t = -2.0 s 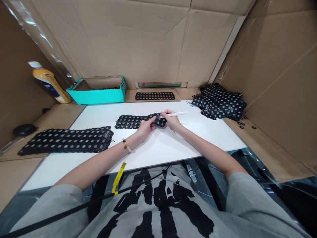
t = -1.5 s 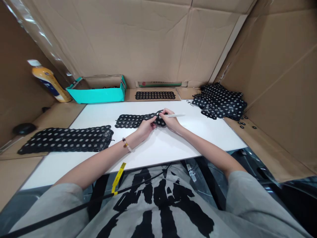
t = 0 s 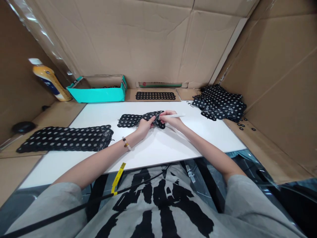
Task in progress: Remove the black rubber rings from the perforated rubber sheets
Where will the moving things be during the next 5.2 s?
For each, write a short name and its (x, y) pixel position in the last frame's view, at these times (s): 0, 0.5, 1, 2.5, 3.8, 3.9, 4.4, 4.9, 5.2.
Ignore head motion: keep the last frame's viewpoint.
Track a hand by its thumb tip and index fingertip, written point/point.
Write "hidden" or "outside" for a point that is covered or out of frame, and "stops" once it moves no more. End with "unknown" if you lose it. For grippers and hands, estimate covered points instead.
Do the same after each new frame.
black perforated rubber sheet: (142, 119) (142, 118) (145, 118) (147, 117) (149, 117) (149, 116) (150, 116) (152, 116) (153, 117)

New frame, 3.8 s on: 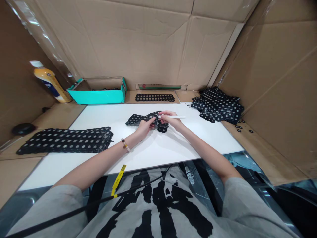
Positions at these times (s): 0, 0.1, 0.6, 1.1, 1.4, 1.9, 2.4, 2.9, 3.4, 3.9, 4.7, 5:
black perforated rubber sheet: (149, 118) (149, 118) (149, 118) (152, 118) (153, 118) (153, 118) (152, 118) (155, 118) (156, 120) stops
left hand: (157, 117)/(155, 120) (156, 117)/(154, 120) (155, 118)/(152, 121) (154, 116)/(153, 120) (154, 116)/(151, 118) (156, 118)/(154, 119) (156, 119)/(154, 120) (151, 114)/(151, 115) (155, 115)/(154, 117) stops
right hand: (160, 116)/(159, 115) (160, 117)/(160, 116) (159, 117)/(159, 118) (159, 118)/(159, 118) (162, 115)/(162, 116) (160, 116)/(160, 116) (160, 118)/(159, 120) (161, 116)/(161, 118) (163, 114)/(163, 116) (164, 115)/(162, 117) (162, 116)/(164, 119) (163, 116)/(165, 120)

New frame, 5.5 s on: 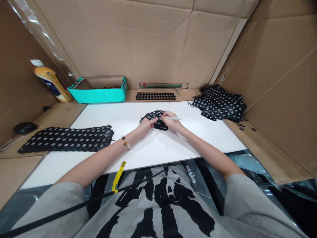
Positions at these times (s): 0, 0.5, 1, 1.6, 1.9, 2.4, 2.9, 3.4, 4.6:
white pen-like tool: (171, 118) (178, 113) (175, 116) (175, 115) (180, 113) (175, 115) (175, 115) (170, 118) (177, 113)

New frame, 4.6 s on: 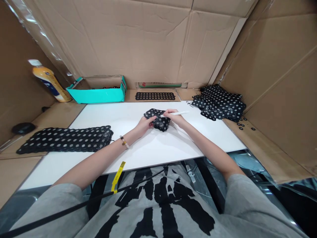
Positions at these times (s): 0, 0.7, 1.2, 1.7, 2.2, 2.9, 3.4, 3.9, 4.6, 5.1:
white pen-like tool: (176, 113) (176, 113) (175, 114) (170, 118) (177, 113) (169, 120) (172, 117) (170, 118) (173, 116) (174, 115)
left hand: (157, 117)/(156, 115) (156, 115)/(155, 118) (158, 117)/(155, 120) (158, 118)/(156, 120) (158, 118)/(156, 120) (157, 118)/(156, 119) (158, 123)/(152, 124) (158, 122)/(154, 124) stops

